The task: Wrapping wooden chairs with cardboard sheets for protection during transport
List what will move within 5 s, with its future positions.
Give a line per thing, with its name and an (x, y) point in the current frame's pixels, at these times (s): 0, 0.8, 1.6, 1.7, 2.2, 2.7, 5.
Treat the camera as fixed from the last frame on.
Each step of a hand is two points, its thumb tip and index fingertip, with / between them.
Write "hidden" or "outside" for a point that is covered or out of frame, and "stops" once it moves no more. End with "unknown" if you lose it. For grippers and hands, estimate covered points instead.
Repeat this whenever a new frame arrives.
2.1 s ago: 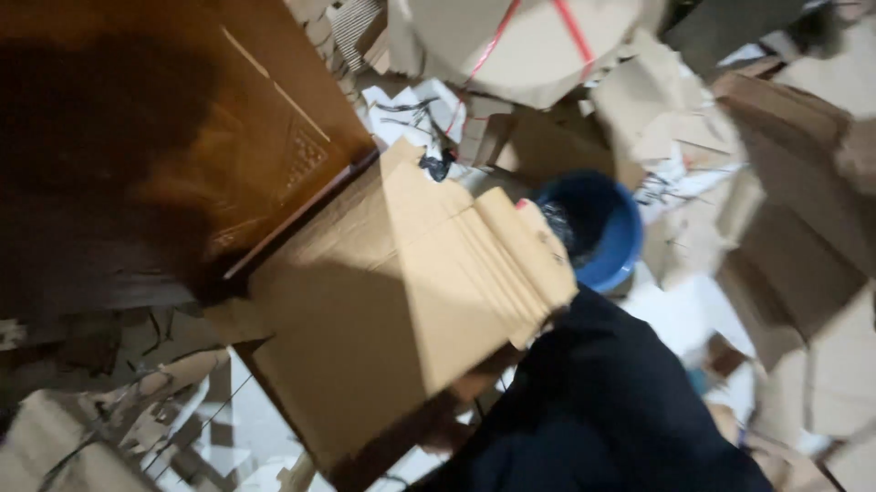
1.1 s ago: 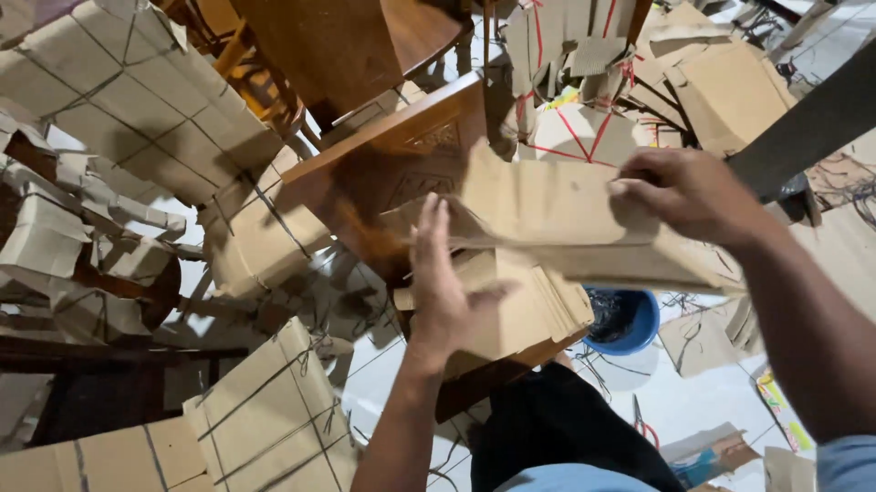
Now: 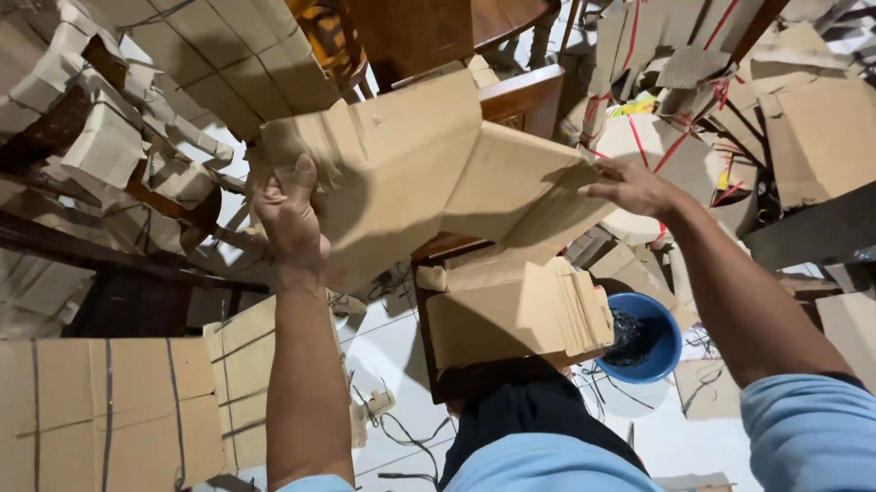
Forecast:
large creased cardboard sheet: (438, 184) (446, 137) (438, 153) (436, 156) (457, 140) (445, 156) (398, 169)
left hand: (307, 161)/(287, 148) (290, 147)/(287, 143) (439, 162)/(410, 136) (442, 160)/(412, 138) (439, 158)/(411, 139) (445, 153)/(411, 134) (272, 182)/(301, 177)
right hand: (585, 193)/(592, 171) (592, 156)/(586, 90) (464, 134)/(471, 90) (459, 137)/(458, 88) (509, 101)/(551, 71) (532, 71)/(543, 65) unknown

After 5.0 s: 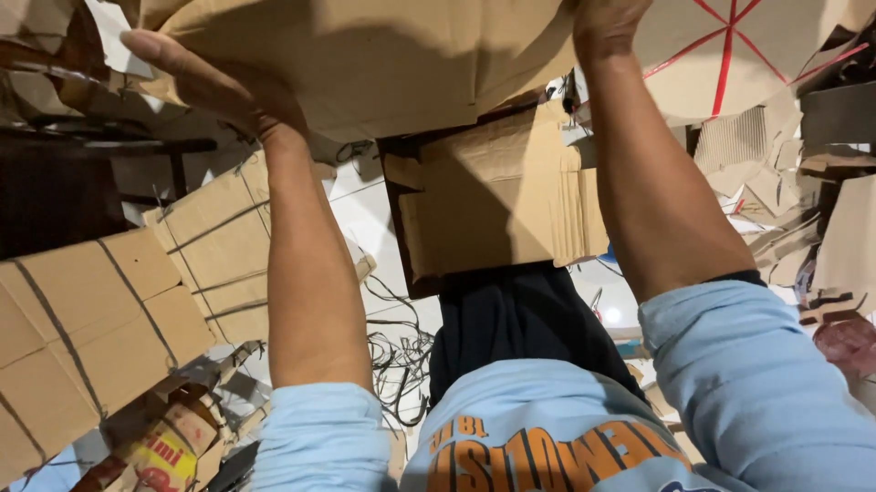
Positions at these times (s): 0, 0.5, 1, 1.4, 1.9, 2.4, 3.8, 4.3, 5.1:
large creased cardboard sheet: (383, 55) (444, 16) stops
folded cardboard piece with torn flaps: (493, 191) (493, 191) (515, 189) (528, 198) (521, 199) (460, 221) (605, 153) (545, 149) (477, 125)
left hand: (142, 54)/(210, 28) (300, 137)/(299, 120) (460, 303)/(461, 316) (459, 277)/(465, 288) (472, 239)/(462, 236) (440, 244)/(439, 275) (579, 236)/(590, 198) (422, 186)/(424, 190) (354, 131)/(354, 117)

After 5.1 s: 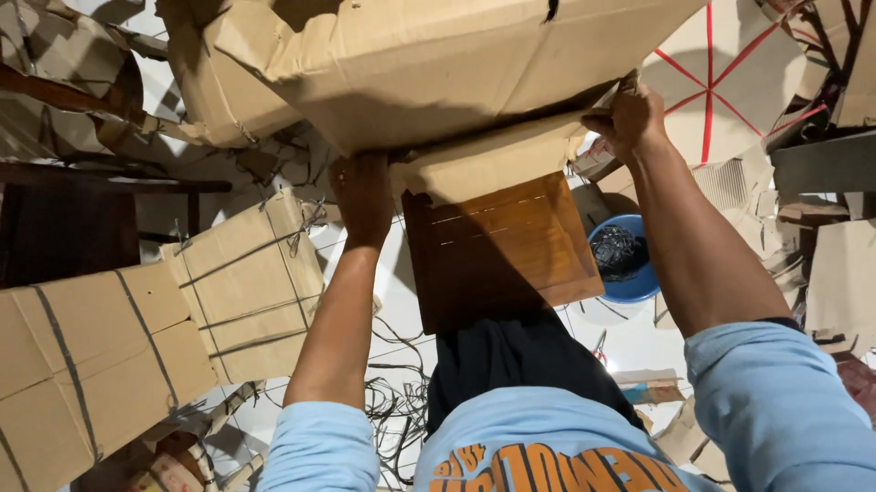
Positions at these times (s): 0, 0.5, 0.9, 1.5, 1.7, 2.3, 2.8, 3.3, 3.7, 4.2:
folded cardboard piece with torn flaps: (493, 161) (484, 171) (477, 171) (473, 167) (475, 169) (500, 200) (544, 231) (515, 254) (511, 275) (501, 208)
left hand: (384, 166)/(385, 154) (385, 199)/(374, 165) (356, 185)/(361, 166) (356, 166)/(351, 157) (357, 171)/(346, 154) (406, 248)/(399, 235) (561, 344)/(527, 277) (522, 311)/(513, 332) (490, 314)/(481, 307) (486, 295)/(484, 293)
right hand: (625, 64)/(597, 88) (607, 98)/(596, 108) (594, 122)/(598, 114) (591, 93)/(572, 98) (595, 94)/(581, 93) (612, 200)/(612, 190) (633, 278)/(634, 239) (580, 332)/(590, 304) (625, 303)/(598, 312) (628, 259)/(631, 251)

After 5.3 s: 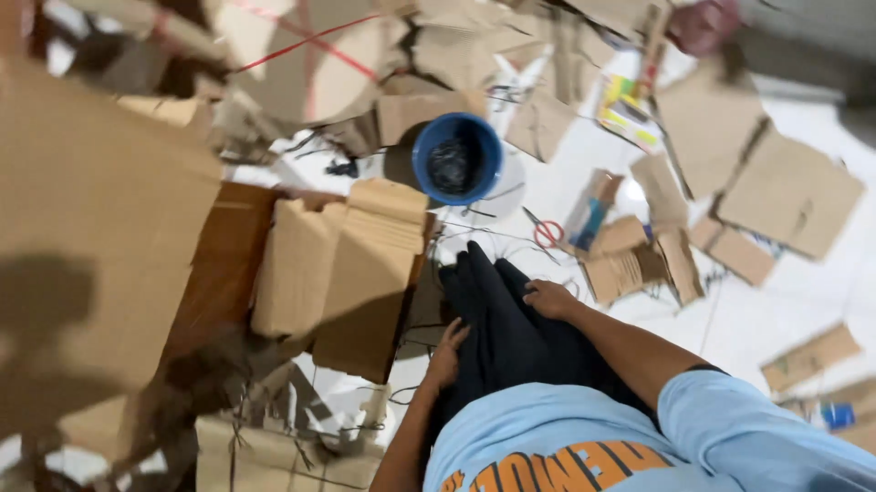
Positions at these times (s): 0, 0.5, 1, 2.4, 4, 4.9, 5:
brown wooden chair with carved backrest: (233, 267) (233, 267) (233, 267) (233, 267) (233, 267) (233, 267) (207, 260)
left hand: (460, 353)/(468, 323) (468, 353)/(474, 347) (469, 365)/(473, 350) (476, 337)/(484, 337) (458, 280)/(461, 278) (359, 325)/(327, 343) (353, 327)/(316, 346)
right hand: (523, 295)/(525, 285) (530, 306)/(533, 300) (527, 306)/(530, 302) (498, 324)/(499, 326) (434, 311)/(432, 308) (395, 210)/(391, 202) (389, 207)/(380, 208)

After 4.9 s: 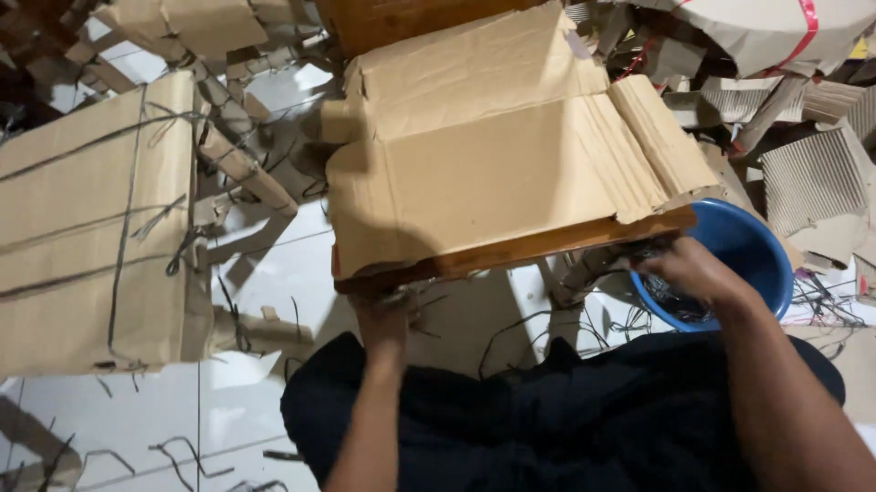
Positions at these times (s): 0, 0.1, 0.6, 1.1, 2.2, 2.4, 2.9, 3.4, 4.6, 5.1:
folded cardboard piece with torn flaps: (500, 144) (500, 144) (500, 144) (500, 144) (498, 112) (499, 113) (499, 139) (493, 137) (482, 151) (487, 138)
brown wooden chair with carved backrest: (424, 21) (416, 17) (497, 217) outside stops
left hand: (409, 297)/(355, 257) (402, 288)/(343, 240) (389, 252)/(335, 214) (420, 208)/(433, 213) (435, 208)/(382, 170) (410, 191)/(372, 170) (339, 186)/(322, 183) (344, 223)/(307, 206) (375, 272)/(372, 275) (387, 253)/(340, 237)
right hand: (643, 264)/(641, 253) (636, 254)/(618, 241) (612, 225)/(611, 213) (624, 195)/(619, 185) (635, 178)/(665, 123) (636, 165)/(693, 110) (690, 150)/(737, 129) (688, 165)/(707, 149) (676, 188)/(693, 168) (703, 165)/(719, 141)

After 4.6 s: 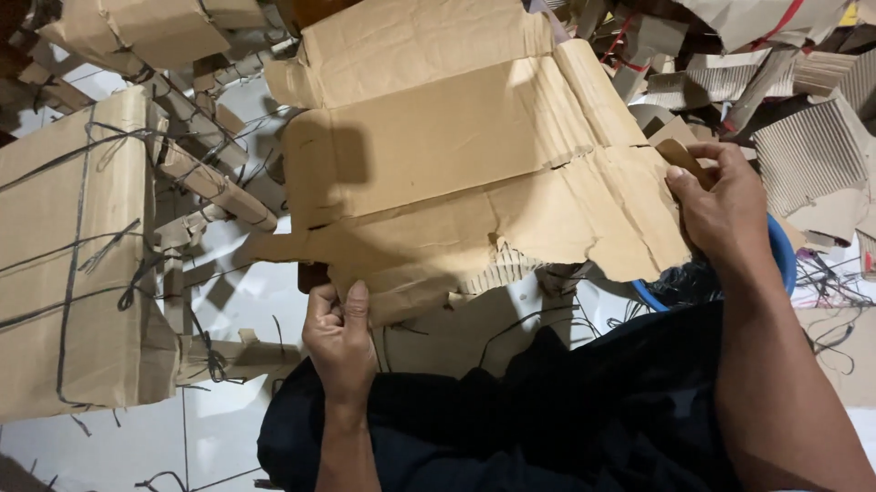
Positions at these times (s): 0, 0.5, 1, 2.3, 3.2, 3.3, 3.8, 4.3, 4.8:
folded cardboard piece with torn flaps: (465, 150) (470, 136) (466, 134) (437, 134) (420, 128) (420, 130) (449, 131) stops
left hand: (361, 290)/(358, 294) (372, 269)/(319, 257) (339, 266)/(348, 254) (408, 250)/(403, 214) (314, 248)/(337, 237) (332, 248)/(348, 244) (346, 262)/(296, 239) (402, 267)/(403, 238) (431, 279)/(425, 221)
right hand: (675, 174)/(691, 152) (703, 148)/(718, 121) (689, 141)/(693, 119) (589, 219)/(541, 180) (603, 222)/(550, 153) (603, 223)/(553, 155) (592, 225)/(552, 185) (590, 234)/(563, 193) (581, 254)/(557, 183)

